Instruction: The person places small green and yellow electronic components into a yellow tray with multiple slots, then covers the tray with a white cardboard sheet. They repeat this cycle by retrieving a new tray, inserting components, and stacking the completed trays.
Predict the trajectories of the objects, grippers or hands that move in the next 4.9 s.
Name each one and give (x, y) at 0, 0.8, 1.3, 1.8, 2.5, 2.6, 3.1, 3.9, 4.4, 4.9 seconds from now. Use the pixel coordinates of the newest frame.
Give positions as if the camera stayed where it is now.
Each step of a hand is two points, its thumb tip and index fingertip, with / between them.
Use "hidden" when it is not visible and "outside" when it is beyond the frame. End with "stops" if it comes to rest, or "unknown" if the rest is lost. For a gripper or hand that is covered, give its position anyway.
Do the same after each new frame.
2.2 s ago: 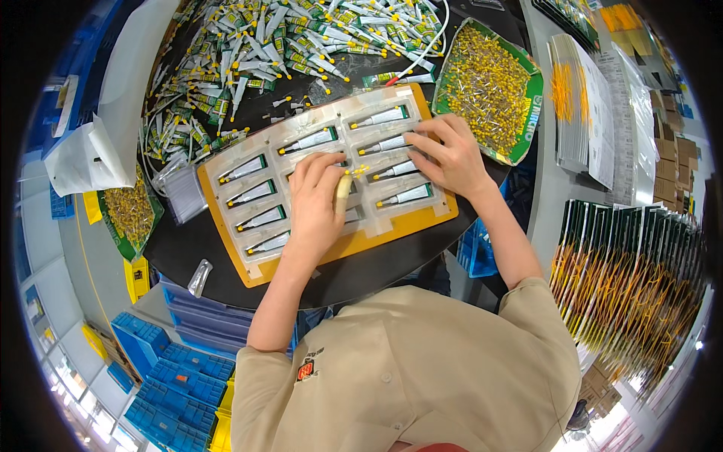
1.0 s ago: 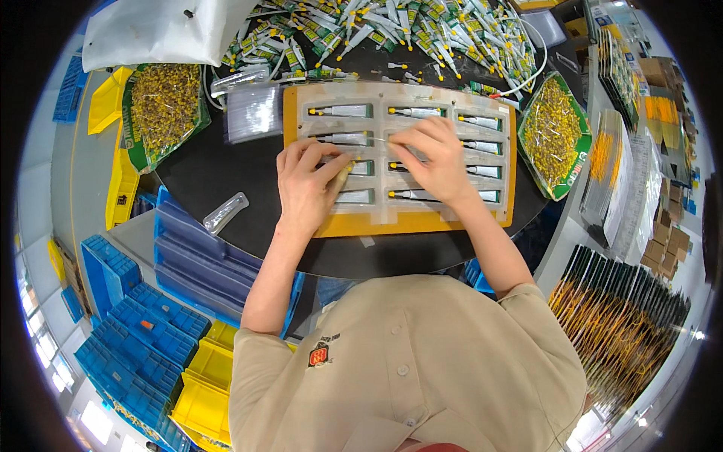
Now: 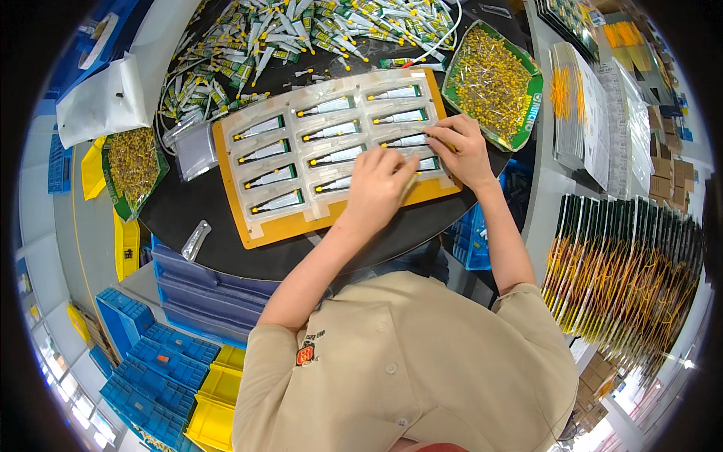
yellow slotted tray: hidden hidden hidden hidden hidden hidden hidden (441, 79) (355, 148) (346, 148)
white printed backing card: (582, 115) (582, 115) (582, 115) (584, 108) (350, 178) (341, 172) (335, 175) (143, 152) hidden hidden
white printed backing card: hidden hidden hidden hidden hidden hidden hidden (457, 73) (361, 166) (345, 174)
round black rotary table: (322, 96) (322, 96) (322, 96) (322, 96) (322, 96) (322, 96) (318, 88) (310, 104) (307, 86) (315, 84)
left hand: (407, 179)/(418, 160) (292, 212)/(281, 181) (308, 202)/(289, 167) (264, 240)/(245, 213) (246, 143)/(229, 112) (306, 144)/(290, 108) (315, 154)/(302, 121) (341, 299)/(342, 292) (213, 255)/(224, 251) (306, 270)/(306, 264)
right hand: (433, 139)/(432, 131) (353, 149)/(356, 143) (442, 175)/(438, 150) (587, 129)/(592, 132) (420, 237)/(399, 232) (404, 249)/(385, 248) (518, 134)/(507, 126) (484, 110)/(488, 95) (384, 147)/(385, 113) (284, 197)/(260, 211)

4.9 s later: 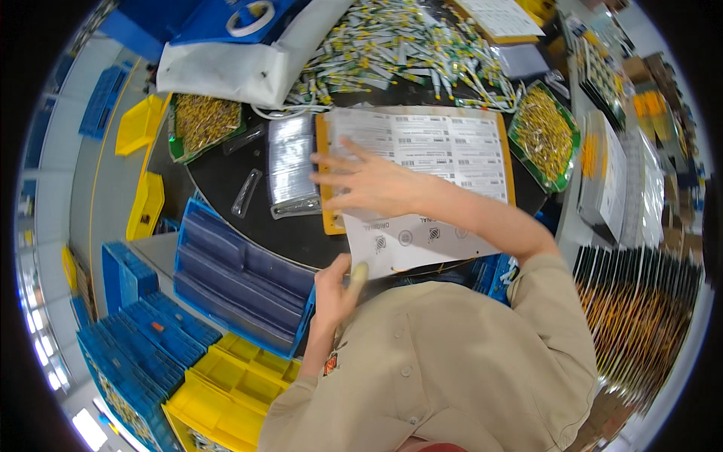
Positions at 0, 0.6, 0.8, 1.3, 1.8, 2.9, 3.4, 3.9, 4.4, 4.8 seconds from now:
white printed backing card: (416, 186) hidden (679, 325) hidden hidden hidden hidden hidden hidden hidden
small stack of clear blisters: (296, 208) (262, 188) (267, 191) (429, 231) (353, 192) (379, 204) (401, 209) (421, 250) (440, 190) (442, 211)
left hand: (355, 267)/(355, 263) (271, 195)/(267, 187) (272, 198)/(270, 189) (412, 230)/(416, 218) (348, 170)/(343, 180) (383, 182)/(378, 189) (409, 184)/(402, 193) (427, 217)/(423, 224) (455, 167)/(450, 177) (456, 185)/(450, 195)

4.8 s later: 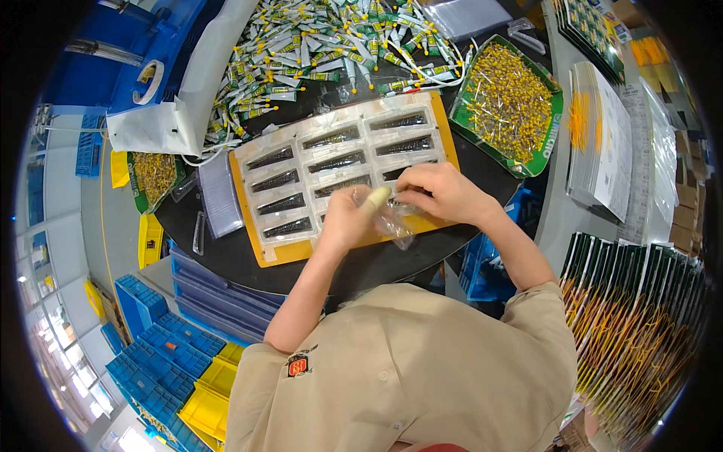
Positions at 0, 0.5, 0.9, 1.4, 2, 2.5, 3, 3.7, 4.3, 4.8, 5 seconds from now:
small stack of clear blisters: (386, 218) (357, 257) hidden hidden hidden hidden hidden hidden hidden hidden hidden
green and white tube with yellow cap: hidden hidden (385, 47) (399, 121) stops
green and white tube with yellow cap: hidden hidden hidden (226, 145) (273, 129) (272, 182) stops
green and white tube with yellow cap: hidden hidden hidden hidden (329, 84) (331, 138) stops
green and white tube with yellow cap: hidden hidden hidden hidden hidden (245, 105) (267, 159) stops
green and white tube with yellow cap: hidden hidden hidden hidden hidden hidden (227, 132) (288, 203) (281, 204) stops
green and white tube with yellow cap: hidden hidden hidden hidden hidden hidden hidden (317, 75) (344, 141) (336, 162) (336, 162)
green and white tube with yellow cap: hidden hidden hidden hidden hidden hidden hidden hidden hidden (246, 112) (321, 171)
left hand: (387, 194)/(387, 204) (339, 230)/(347, 232) (194, 217)/(187, 222) (230, 145)/(225, 135) (280, 141)/(275, 129) (257, 112)/(263, 99) (239, 133)/(232, 125) (301, 211)/(289, 180) (339, 209)/(333, 166) (263, 111)/(256, 105) (314, 180)/(312, 167)
right hand: (406, 195)/(405, 183) (427, 199)/(419, 189) (394, 63)/(387, 50) (426, 124)/(413, 116) (333, 90)/(334, 81) (309, 98)/(306, 88) (282, 90)/(276, 83) (304, 89)/(317, 77) (341, 138)/(342, 131) (356, 156)/(353, 146) (359, 161)/(358, 159)

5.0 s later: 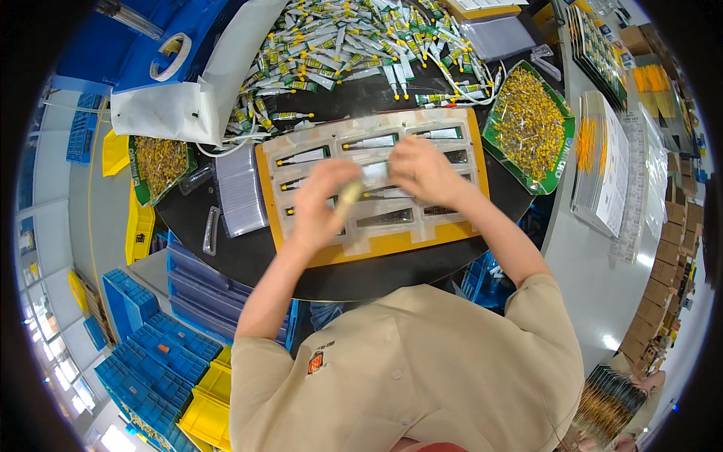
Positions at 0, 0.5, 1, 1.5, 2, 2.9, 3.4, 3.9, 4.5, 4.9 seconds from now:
green and white tube with yellow cap: (367, 175) (382, 193) stops
green and white tube with yellow cap: (371, 181) (383, 219) stops
green and white tube with yellow cap: hidden hidden (365, 77) (453, 205) stops
bunch of yellow-tipped nozzles: hidden hidden hidden hidden hidden (529, 99) (544, 133) (550, 128) (480, 121) (370, 159)
left hand: (353, 184)/(355, 171) (362, 155)/(368, 142) (363, 98)/(366, 82) (439, 220)/(457, 206) (442, 193)/(461, 176) (424, 175)/(434, 146) (531, 152)/(553, 113) (546, 128)/(548, 117) (468, 130)/(468, 140) (356, 174)/(362, 165)
right hand: (394, 168)/(393, 166) (430, 94)/(430, 86) (433, 113)/(433, 108) (452, 139)/(448, 130) (500, 109)/(507, 97) (520, 106)/(528, 94) (541, 135)/(539, 128) (552, 135)/(550, 130) (542, 117)/(541, 112) (436, 137)/(435, 126)

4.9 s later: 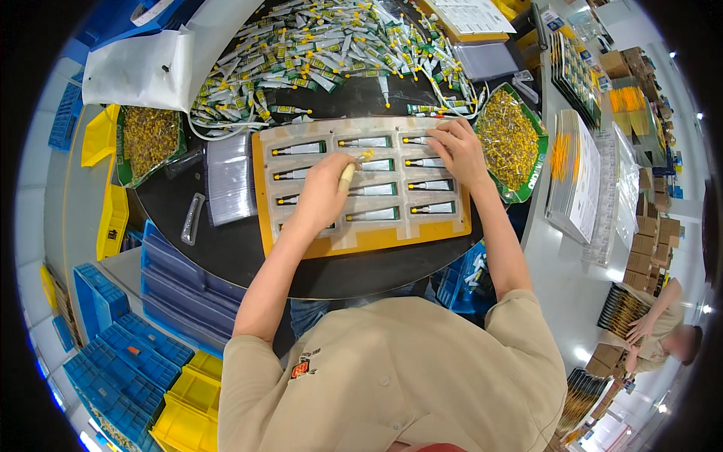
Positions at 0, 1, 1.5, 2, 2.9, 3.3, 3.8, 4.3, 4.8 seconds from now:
bunch of yellow-tipped nozzles: (364, 157) (296, 147) (347, 174) hidden hidden hidden hidden hidden hidden
left hand: (349, 171)/(356, 163) (282, 157)/(290, 144) (345, 211)/(348, 204) (339, 200)/(345, 193) (304, 238)/(310, 217) (304, 232)/(308, 210) (267, 198)/(273, 170) (351, 198)/(366, 173) (359, 218)/(371, 190)
right hand: (426, 142)/(426, 132) (423, 171)/(425, 163) (444, 195)/(445, 186) (409, 206)/(411, 197) (324, 181)/(324, 174) (314, 161)/(312, 154) (299, 129)/(301, 124) (408, 207)/(407, 203) (477, 176)/(481, 170)

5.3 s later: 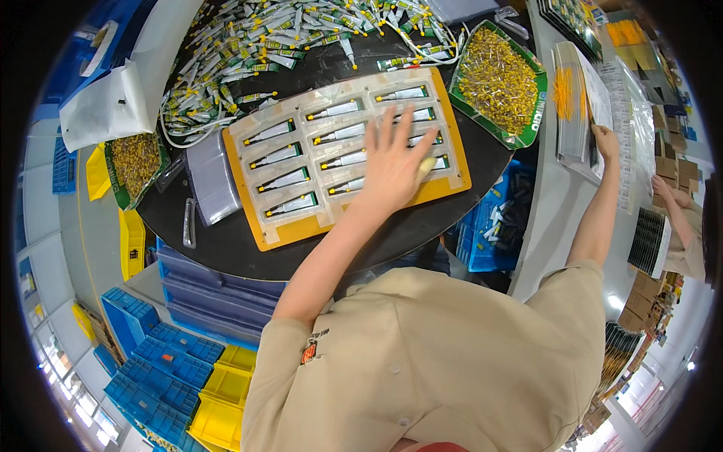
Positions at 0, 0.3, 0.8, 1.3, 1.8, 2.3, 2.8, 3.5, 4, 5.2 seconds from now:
yellow slotted tray: outside outside outside outside outside (403, 115) (347, 140) (343, 146) stops
white printed backing card: outside outside outside outside outside (415, 133) (337, 172) (540, 196) (562, 266) (558, 245)
white printed backing card: (590, 107) (594, 103) (362, 184) (350, 178) (210, 198) (210, 198) hidden hidden hidden hidden
round black rotary table: (328, 90) (328, 90) (328, 90) (322, 89) (302, 76) (299, 70) (315, 78) stops
small stack of clear blisters: hidden hidden hidden hidden (493, 149) (493, 149) (195, 241) (198, 245) (203, 239) (300, 174)
left hand: (424, 163)/(428, 131) (423, 160)/(420, 128) (264, 145)/(250, 117) (323, 149)/(303, 116) (337, 238)/(340, 223) (257, 261)/(272, 250) (198, 250)/(216, 259) (214, 235)/(197, 223) (189, 220)/(183, 209) (266, 165)/(268, 174)
right hand: (590, 127)/(594, 127) (619, 150)/(620, 127) (427, 240)/(406, 236) (524, 128)/(512, 121) (437, 243)/(433, 253) (435, 118)/(439, 91) (382, 149)/(383, 119) (594, 199)/(584, 177) (561, 308)/(556, 308) (276, 131)/(275, 121)

